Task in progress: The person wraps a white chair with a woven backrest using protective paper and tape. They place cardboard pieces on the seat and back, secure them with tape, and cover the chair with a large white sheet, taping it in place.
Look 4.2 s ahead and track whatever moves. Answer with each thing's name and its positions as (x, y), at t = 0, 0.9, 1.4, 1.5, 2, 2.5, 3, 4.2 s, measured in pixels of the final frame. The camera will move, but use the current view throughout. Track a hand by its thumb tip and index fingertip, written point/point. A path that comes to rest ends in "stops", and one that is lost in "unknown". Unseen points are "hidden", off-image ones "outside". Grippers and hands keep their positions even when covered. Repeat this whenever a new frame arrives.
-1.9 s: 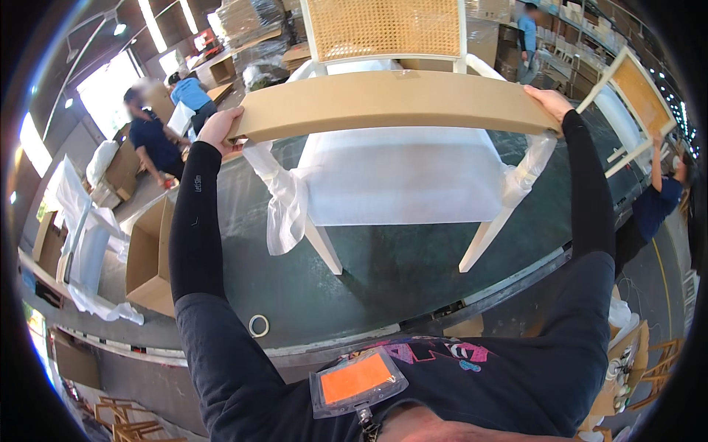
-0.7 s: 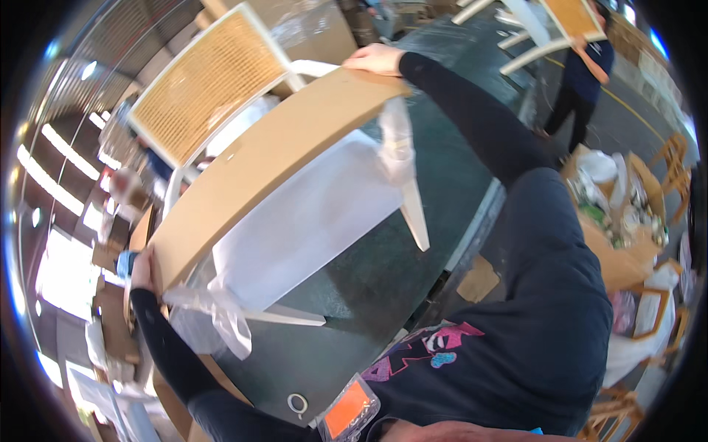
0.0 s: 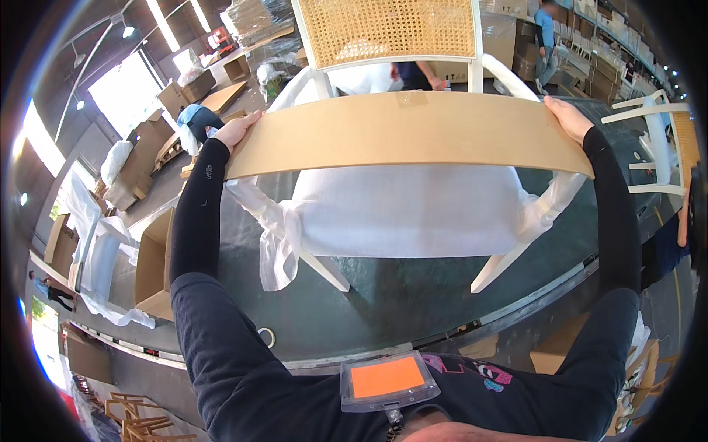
long flat cardboard piece: (409, 130) (420, 120) (411, 112) (422, 137) (451, 110) (435, 47) (384, 100) (396, 142)
left hand: (261, 110)/(271, 121) (262, 101)/(262, 116) (191, 150)/(194, 140) (140, 213)/(140, 186) (269, 318)/(267, 307) (151, 196)/(162, 187) (227, 134)/(224, 143) (230, 146)/(238, 152)
right hand: (542, 93)/(535, 108) (574, 83)/(572, 85) (534, 210)/(494, 170) (526, 195)/(484, 156) (617, 104)/(564, 47) (296, 13)/(340, 22) (284, 100)/(314, 88) (556, 147)/(548, 135)

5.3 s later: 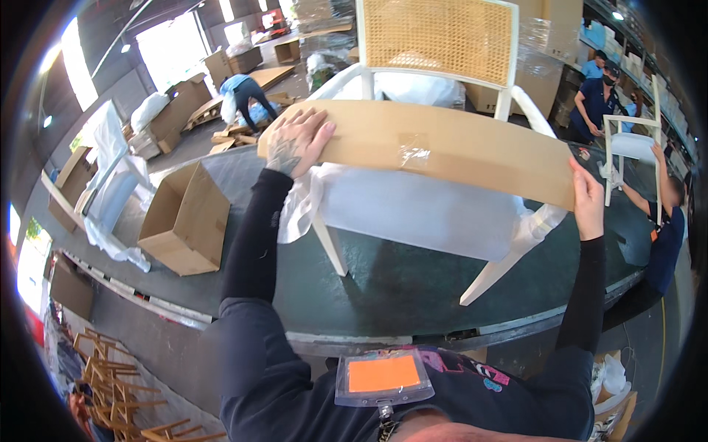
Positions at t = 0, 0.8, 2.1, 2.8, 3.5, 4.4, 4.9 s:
masking tape roll: (259, 301) (259, 301) (335, 299) (326, 300) stops
white foam wrap strip: hidden hidden hidden (222, 232) (263, 282) (366, 239) (358, 227)
left hand: (331, 127)/(321, 112) (208, 222)/(195, 212) (233, 255)/(239, 256) (229, 217)/(225, 220) (265, 273)/(263, 272) (306, 135)/(317, 134) (284, 122)/(293, 123)
right hand: (577, 170)/(571, 160) (364, 345)/(364, 335) (341, 315)/(338, 303) (275, 275)/(276, 261) (296, 281)/(297, 281) (363, 132)/(362, 127) (364, 119)/(364, 115)

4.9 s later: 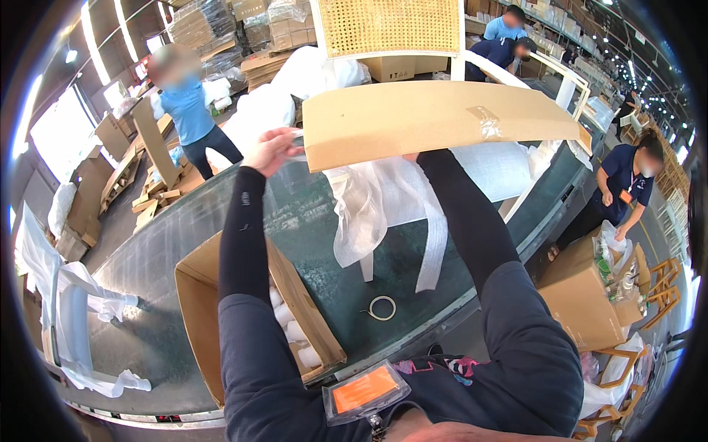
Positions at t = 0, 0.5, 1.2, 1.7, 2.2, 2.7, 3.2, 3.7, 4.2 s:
white foam wrap strip: (431, 215) (392, 171) (370, 231) (391, 208) (360, 147) (339, 121) (365, 135) (415, 121) (365, 93)
left hand: (289, 131)/(298, 130) (231, 189)/(236, 189) (338, 323)/(329, 328) (472, 196)/(365, 157) (260, 122)/(274, 92) (343, 95)/(346, 94) (315, 99)/(315, 115) (373, 15)/(351, 54) outside
right hand: (401, 106)/(398, 102) (423, 184)/(409, 176) (445, 189)/(440, 180) (370, 238)/(356, 202) (308, 31)/(322, 66) (304, 32)/(296, 53) outside unknown

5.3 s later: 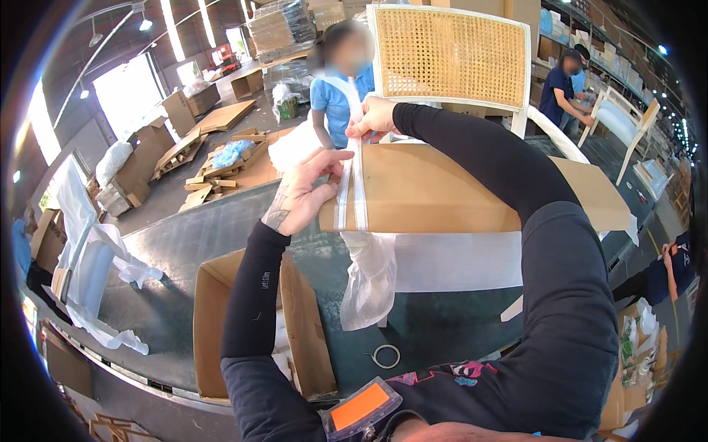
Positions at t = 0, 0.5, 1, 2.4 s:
white foam wrap strip: (354, 186) (349, 194) (321, 198) (395, 206)
left hand: (329, 185)/(346, 162) (335, 161)/(356, 153) (322, 162)/(338, 155) (335, 154)/(353, 152)
right hand: (339, 136)/(348, 134) (341, 140)/(352, 132) (323, 138)/(319, 137) (379, 356)/(377, 350)

